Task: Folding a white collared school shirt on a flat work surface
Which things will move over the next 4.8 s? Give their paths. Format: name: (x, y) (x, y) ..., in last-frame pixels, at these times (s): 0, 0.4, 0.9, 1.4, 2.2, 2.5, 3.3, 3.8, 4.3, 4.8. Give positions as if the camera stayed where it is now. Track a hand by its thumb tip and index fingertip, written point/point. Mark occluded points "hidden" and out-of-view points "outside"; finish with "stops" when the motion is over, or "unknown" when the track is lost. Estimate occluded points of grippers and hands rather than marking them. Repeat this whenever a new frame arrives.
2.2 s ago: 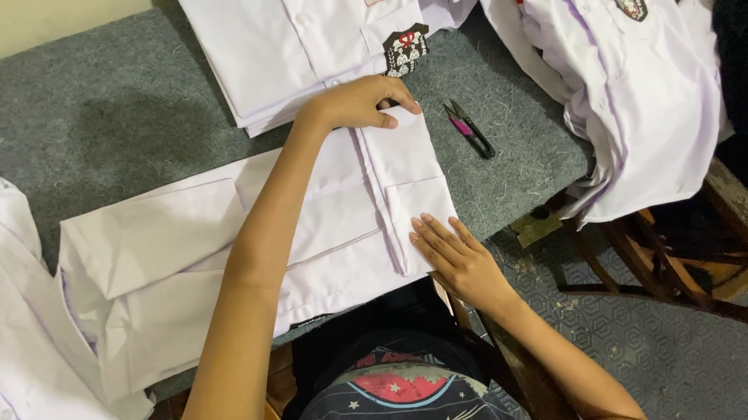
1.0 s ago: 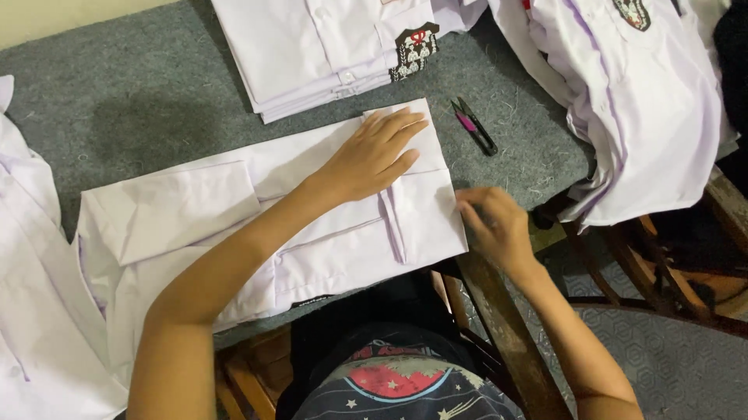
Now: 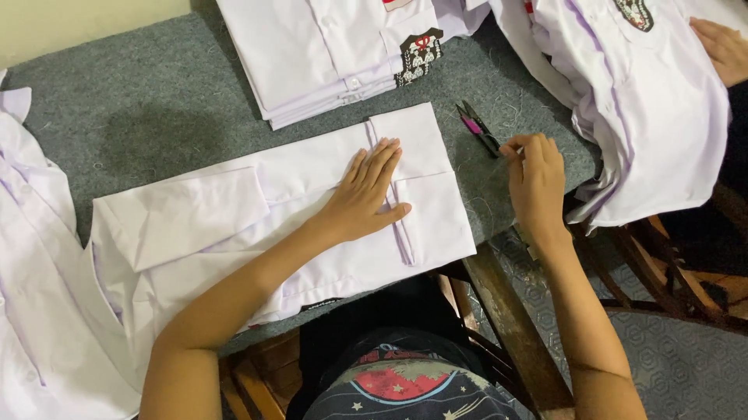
white collared school shirt: (284, 228) (284, 228) (284, 228) (284, 228) (284, 228) (284, 228) (284, 228) (281, 221) (335, 220) (291, 232)
left hand: (408, 207)/(399, 152) (407, 207)/(398, 153) (407, 207)/(398, 153) (380, 166)/(399, 152) (403, 195)/(398, 152) (401, 188)/(398, 150) (441, 144)/(450, 111) (435, 189)/(427, 144) (492, 176)/(481, 112) (301, 156)/(340, 127)
right hand: (505, 150)/(505, 147) (423, 158)/(423, 140) (430, 138)/(436, 140) (497, 114)/(497, 116) (423, 203)/(435, 170) (490, 167)/(480, 155) (393, 223)/(399, 181) (426, 166)/(447, 159) (487, 139)/(485, 127) (318, 157)/(326, 134)

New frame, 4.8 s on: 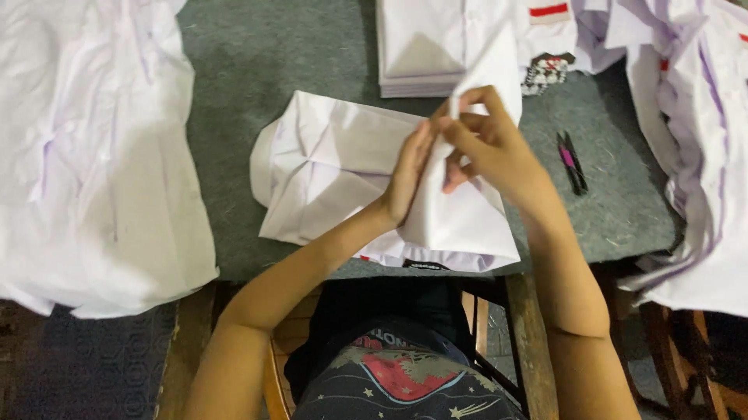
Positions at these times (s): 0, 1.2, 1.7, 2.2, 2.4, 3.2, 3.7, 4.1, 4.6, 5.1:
white collared school shirt: (403, 181) (351, 177) (346, 176) (340, 176) (344, 177) (408, 187) (421, 183) (422, 186) (421, 178) (414, 185)
left hand: (425, 121)/(461, 110) (276, 173)/(300, 156) (286, 209)/(278, 177) (278, 230)/(253, 216) (284, 226)/(273, 229) (325, 130)/(317, 124) (340, 118)/(329, 121) (344, 119)/(339, 117) (325, 133)/(330, 154) (343, 236)/(339, 240)
right hand: (444, 126)/(456, 109) (306, 161)/(291, 147) (291, 164)/(280, 157) (330, 100)/(326, 86) (319, 115)/(343, 100) (464, 150)/(478, 153) (490, 109)/(493, 110) (487, 125)/(490, 126) (422, 123)/(408, 113) (347, 146)/(327, 123)

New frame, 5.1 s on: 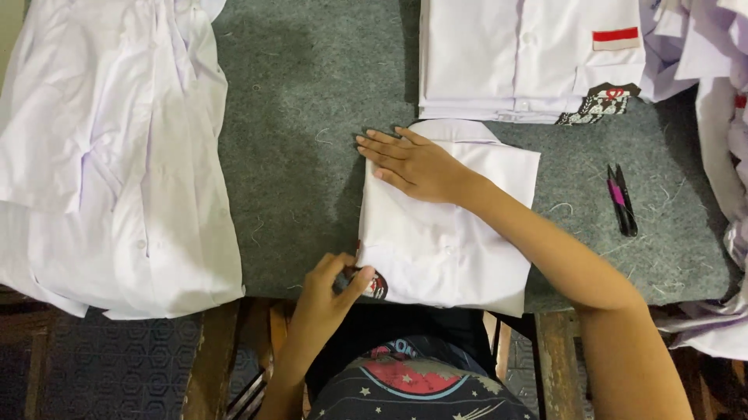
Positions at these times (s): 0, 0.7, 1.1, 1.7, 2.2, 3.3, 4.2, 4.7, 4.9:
left hand: (370, 274)/(365, 271) (364, 265)/(346, 242) (477, 221)/(496, 206) (515, 213)/(545, 194) (515, 212)/(545, 194) (419, 251)/(443, 217) (435, 278)/(436, 225) (446, 196)/(446, 151) (446, 195)/(445, 150)
right hand: (378, 173)/(358, 146) (396, 147)/(376, 142) (555, 203)/(547, 195) (522, 288)/(513, 280) (524, 314)/(521, 294) (431, 300)/(419, 267) (438, 263)/(433, 225) (446, 190)/(452, 152) (478, 187)/(486, 152)

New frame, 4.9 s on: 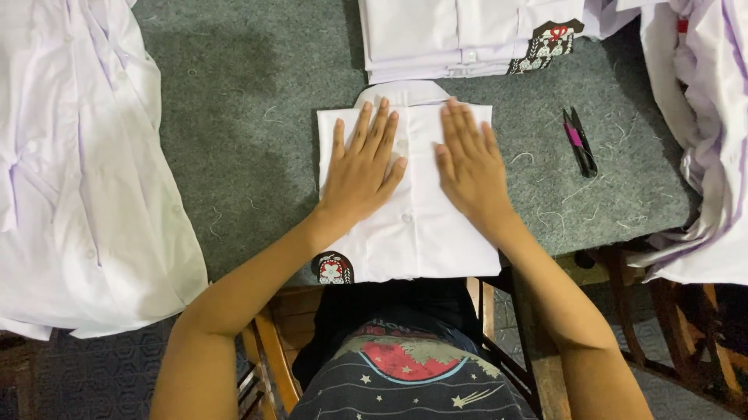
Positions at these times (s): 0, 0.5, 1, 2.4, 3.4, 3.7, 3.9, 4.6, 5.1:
white collared school shirt: (408, 188) (408, 188) (408, 188) (381, 183) (404, 189) stops
left hand: (405, 160)/(398, 113) (391, 193)/(378, 144) (333, 221)/(297, 186) (460, 163)/(458, 104) (370, 97)/(377, 99) (324, 99)/(326, 109) (319, 109)/(319, 108) (321, 104)/(322, 101) (320, 104)/(320, 100)
right hand: (435, 146)/(440, 110) (411, 180)/(409, 139) (396, 194)/(395, 152) (417, 140)/(374, 143) (486, 111)/(482, 108) (473, 114)/(474, 106) (490, 144)/(488, 143) (487, 114)/(479, 103) (464, 103)/(466, 100)

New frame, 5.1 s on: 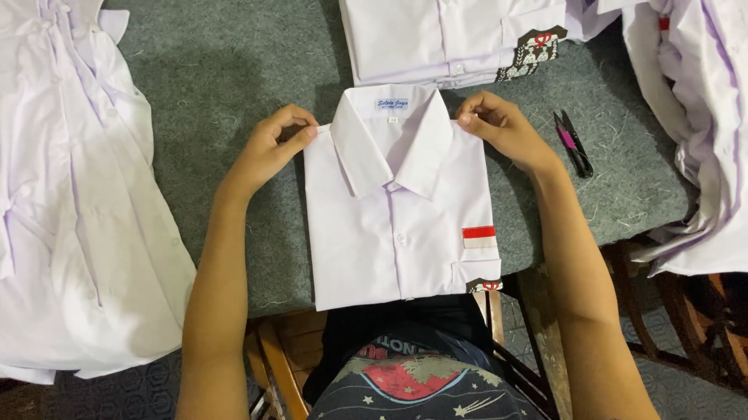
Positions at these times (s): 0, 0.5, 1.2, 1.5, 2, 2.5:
left hand: (315, 127)/(315, 123) (311, 124)/(316, 116) (308, 131)/(307, 116) (311, 137)/(308, 116) (309, 143)/(307, 117) (314, 143)/(315, 114)
right hand: (458, 116)/(459, 113) (468, 109)/(468, 98) (466, 127)/(475, 106) (464, 133)/(472, 109) (475, 127)/(480, 103) (468, 124)/(475, 105)

